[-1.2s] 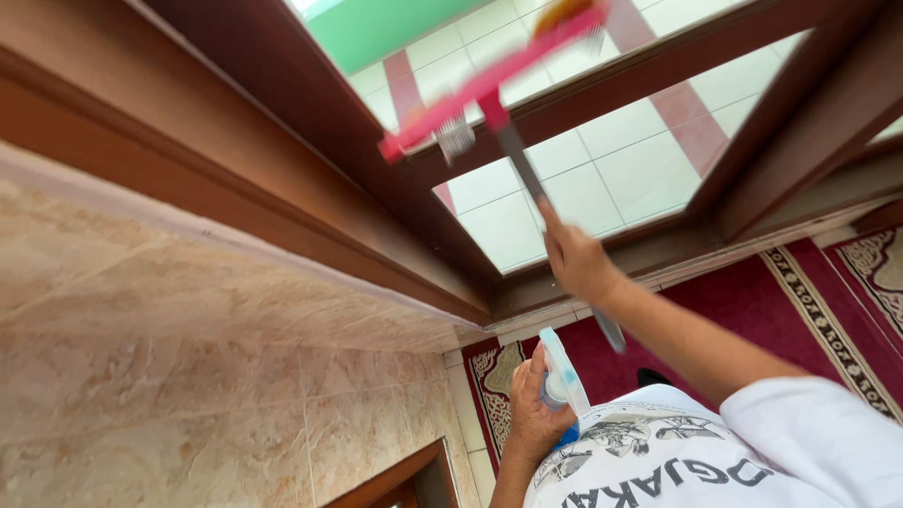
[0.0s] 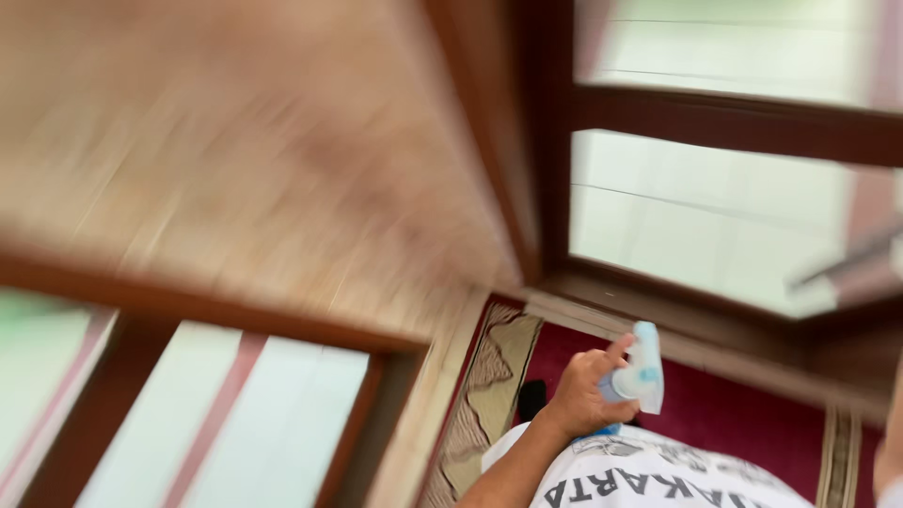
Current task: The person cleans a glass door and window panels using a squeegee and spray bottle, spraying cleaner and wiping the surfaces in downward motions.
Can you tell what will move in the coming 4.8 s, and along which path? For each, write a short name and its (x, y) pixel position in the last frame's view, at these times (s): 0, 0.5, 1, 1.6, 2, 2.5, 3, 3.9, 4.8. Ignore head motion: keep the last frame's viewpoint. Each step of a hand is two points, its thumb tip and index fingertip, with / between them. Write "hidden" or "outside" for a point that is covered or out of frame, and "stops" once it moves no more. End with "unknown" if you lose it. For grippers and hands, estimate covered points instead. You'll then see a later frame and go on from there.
spray bottle of blue cleaner: (632, 381) (563, 404) (455, 440) outside hidden hidden hidden outside outside
left hand: (631, 410)/(627, 344) (582, 410)/(533, 355) (485, 418)/(412, 394) outside/(780, 479) unknown

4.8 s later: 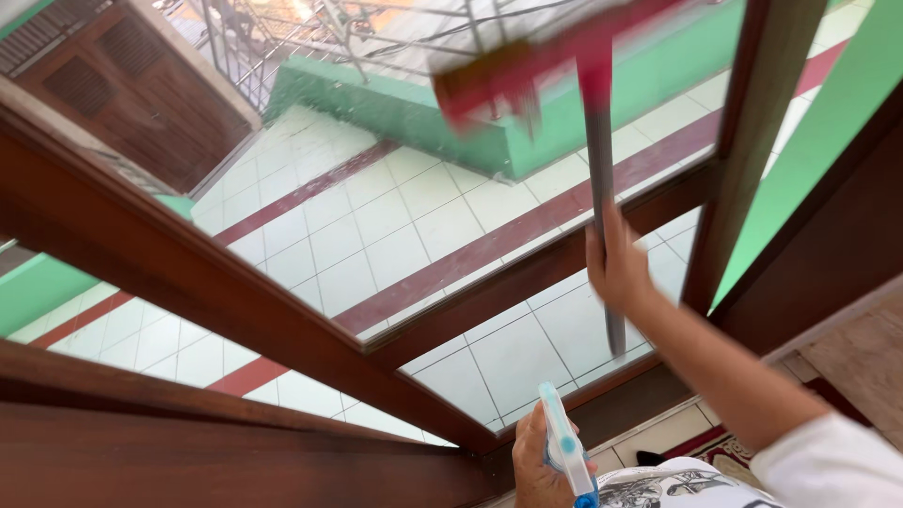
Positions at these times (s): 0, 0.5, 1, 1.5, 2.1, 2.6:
pink squeegee with grey handle: (597, 120) (506, 83) (536, 149) (486, 146) (889, 158) (689, 356)
spray bottle of blue cleaner: (567, 454) (558, 478) outside outside outside outside
left hand: (600, 455)/(541, 395) (589, 480)/(527, 421) outside/(539, 448) outside/(602, 475) outside outside
right hand: (592, 232)/(611, 188) (502, 107)/(527, 50) (544, 269)/(559, 224) (548, 286)/(547, 235) (818, 248)/outside (755, 447)/(742, 412)

